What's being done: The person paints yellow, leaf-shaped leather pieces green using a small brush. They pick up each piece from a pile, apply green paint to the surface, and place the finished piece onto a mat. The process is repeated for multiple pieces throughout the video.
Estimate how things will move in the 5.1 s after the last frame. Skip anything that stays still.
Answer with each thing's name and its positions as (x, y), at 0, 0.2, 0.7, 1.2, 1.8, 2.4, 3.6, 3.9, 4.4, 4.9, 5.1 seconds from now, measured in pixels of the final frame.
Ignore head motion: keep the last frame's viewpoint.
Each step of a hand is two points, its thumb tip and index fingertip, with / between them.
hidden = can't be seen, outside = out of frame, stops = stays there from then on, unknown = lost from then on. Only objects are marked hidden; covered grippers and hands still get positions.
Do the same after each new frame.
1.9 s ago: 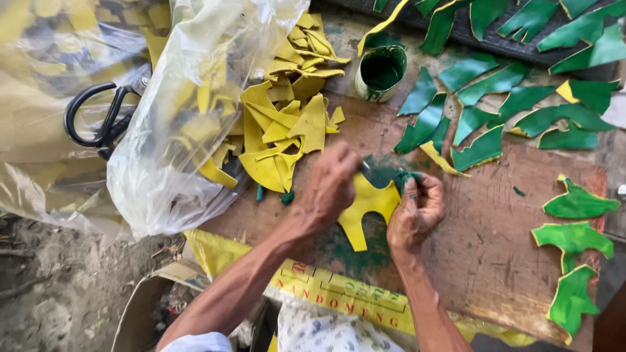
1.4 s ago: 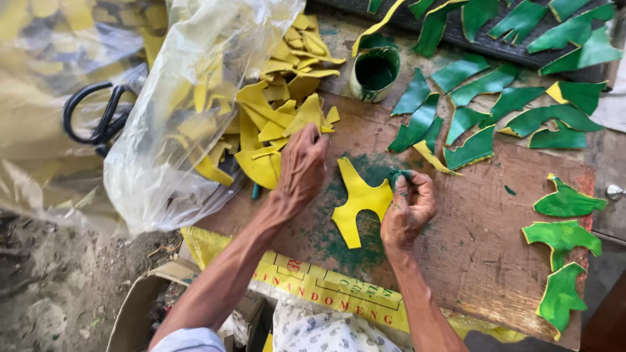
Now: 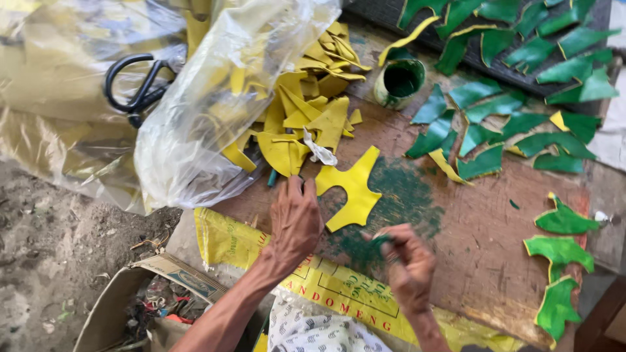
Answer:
large three-pronged leather piece: (354, 183) (353, 183) (342, 167) (349, 190) (338, 189) (341, 190) (343, 190) (342, 190) (339, 194) (343, 202) (343, 201)
small green paint dauber: (383, 242) (469, 223) (453, 201) (365, 213) (356, 214) (361, 236) (380, 212) (358, 217) (350, 209) (374, 175) (361, 187)
left hand: (308, 202)/(308, 192) (311, 200)/(306, 189) (285, 219)/(288, 203) (317, 224)/(317, 195) (318, 224)/(315, 206) (318, 223)/(315, 205) (315, 225)/(315, 207) (315, 224)/(316, 207) (314, 228)/(316, 211) stops
right hand: (394, 236)/(396, 233) (472, 222)/(480, 219) (457, 204)/(466, 198) (366, 217)/(369, 212) (355, 214)/(358, 217) (358, 238)/(360, 237) (378, 213)/(381, 213) (355, 215)/(356, 216) (351, 209)/(352, 208) (376, 173)/(379, 170) (362, 187)/(368, 187)

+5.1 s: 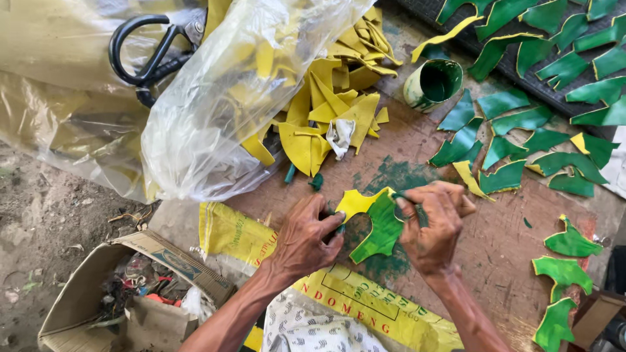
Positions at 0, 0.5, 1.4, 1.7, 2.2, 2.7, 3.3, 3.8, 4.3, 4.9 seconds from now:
large three-pronged leather piece: (378, 209) (378, 206) (376, 208) (371, 205) (359, 201) (381, 196) (382, 202) (369, 196) (374, 197) (385, 208)
small green paint dauber: (399, 198) (415, 163) (387, 200) (392, 193) (401, 182) (410, 171) (371, 194) hidden hidden (414, 231)
left hand: (339, 236)/(341, 218) (340, 237)/(343, 219) (338, 235)/(342, 217) (341, 231)/(335, 227) (341, 229)/(326, 233) (344, 231)/(331, 227) (359, 183)/(367, 174) (354, 179)/(364, 176) (351, 180)/(363, 179) (347, 236)/(354, 199)
right hand: (400, 197)/(407, 198) (413, 169)/(418, 178) (385, 198)/(390, 195) (373, 191)/(375, 193) (364, 196)/(366, 196) (408, 178)/(416, 175) (361, 207)/(365, 207) (354, 217)/(354, 215) (351, 225)/(348, 223) (411, 234)/(419, 233)

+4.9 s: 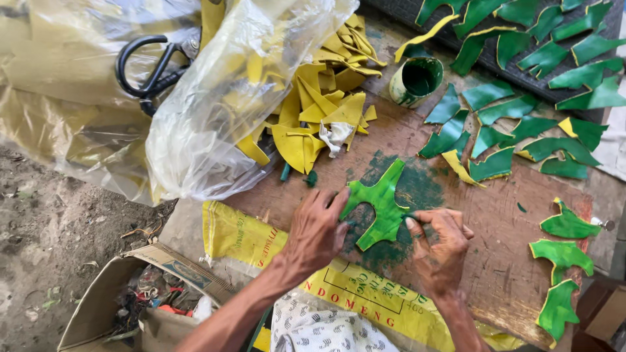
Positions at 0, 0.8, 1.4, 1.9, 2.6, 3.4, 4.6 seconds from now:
large three-pronged leather piece: (379, 197) (386, 198) (390, 204) (387, 204) (366, 207) (383, 211) (498, 266)
small green paint dauber: (411, 217) (397, 233) (385, 239) (394, 209) hidden hidden (565, 306)
left hand: (346, 227)/(349, 190) (350, 226)/(347, 198) (349, 227)/(349, 198) (348, 229)/(349, 200) (346, 229)/(338, 190) (348, 180)/(352, 174) (437, 273)/(451, 241)
right hand: (408, 220)/(415, 218) (395, 233)/(394, 233) (403, 226)/(398, 229) (399, 202)/(400, 205) (362, 191)/(367, 191) (341, 234)/(338, 235) (564, 311)/(575, 310)

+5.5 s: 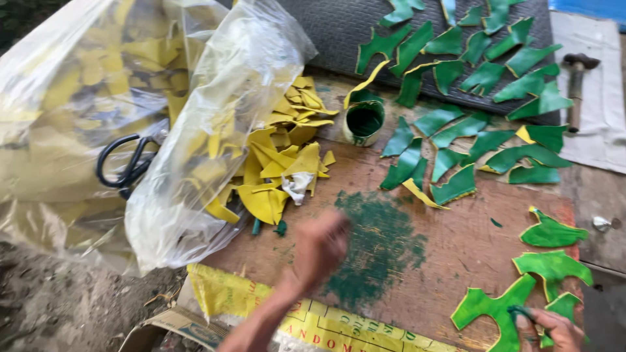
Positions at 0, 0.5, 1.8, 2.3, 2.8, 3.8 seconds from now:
small fan-shaped leather piece: (304, 163) (304, 163) (302, 197) (344, 234) (341, 223) (342, 230)
small green paint dauber: (517, 313) (432, 281) (358, 156) (377, 221) (379, 216) (364, 209)
left hand: (343, 225)/(346, 228) (277, 161)/(287, 141) (292, 196)/(294, 192) (342, 283)/(347, 248) (370, 279)/(354, 228) (357, 281)/(343, 236)
right hand: (521, 310)/(530, 314) (434, 282)/(439, 276) (359, 155)/(361, 151) (380, 222)/(379, 218) (382, 218)/(382, 215) (368, 210)/(367, 204)

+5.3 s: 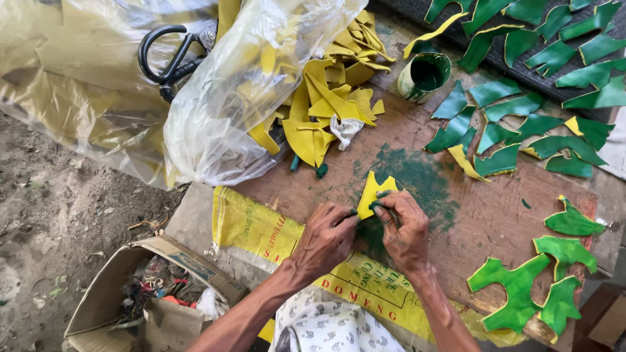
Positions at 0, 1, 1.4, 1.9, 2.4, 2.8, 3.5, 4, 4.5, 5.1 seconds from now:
small green paint dauber: (380, 198) (377, 203) (407, 186) (361, 217) (371, 199) (381, 166) (383, 189) (380, 216) (358, 220) (366, 218)
left hand: (352, 232)/(357, 220) (354, 231)/(355, 222) (357, 226)/(356, 218) (354, 230)/(350, 226) (352, 231)/(348, 227) (352, 231)/(347, 229) (353, 230)/(346, 230) (353, 231)/(357, 224) (346, 232)/(349, 222) (346, 232)/(350, 218)
right hand: (377, 211)/(380, 205) (372, 205)/(379, 202) (400, 185)/(409, 185) (361, 217)/(364, 214) (368, 194)/(371, 195) (376, 164)/(383, 163) (381, 185)/(387, 185) (379, 215)/(385, 211) (358, 219)/(362, 214) (367, 219)/(371, 213)

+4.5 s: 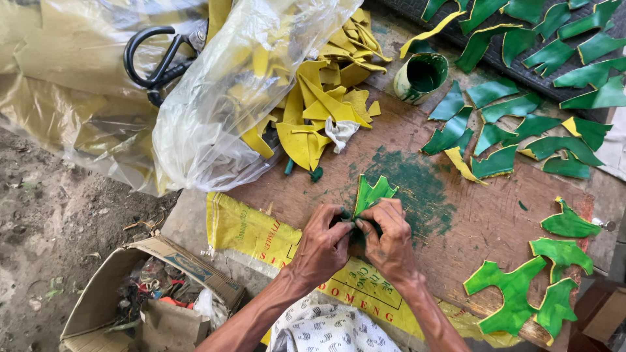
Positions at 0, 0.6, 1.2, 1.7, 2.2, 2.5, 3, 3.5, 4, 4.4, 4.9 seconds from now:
small fan-shaped leather piece: (371, 194) (371, 197) (372, 193) (371, 193) (372, 198) (368, 199) (367, 201) (368, 197) (360, 210) (374, 208) (512, 229)
small green paint dauber: (359, 223) (368, 221) (363, 225) (360, 218) (365, 226) (413, 179) (397, 197) (354, 224) (422, 214) (487, 205) (587, 308)
left hand: (347, 235)/(351, 225) (347, 235)/(352, 221) (352, 235)/(348, 222) (352, 237)/(346, 228) (350, 238)/(348, 220) (346, 237)/(346, 214) (347, 238)/(348, 215) (346, 238)/(345, 207) (345, 238)/(349, 228) (349, 235)/(352, 222) (485, 256)/(501, 231)
right hand: (360, 222)/(363, 217) (368, 222)/(372, 216) (364, 226)/(369, 219) (359, 220)/(364, 214) (363, 225)/(368, 223) (405, 179)/(412, 180) (391, 190)/(397, 191) (358, 218)/(360, 220) (358, 199)/(360, 204) (483, 202)/(495, 206) (584, 307)/(594, 312)

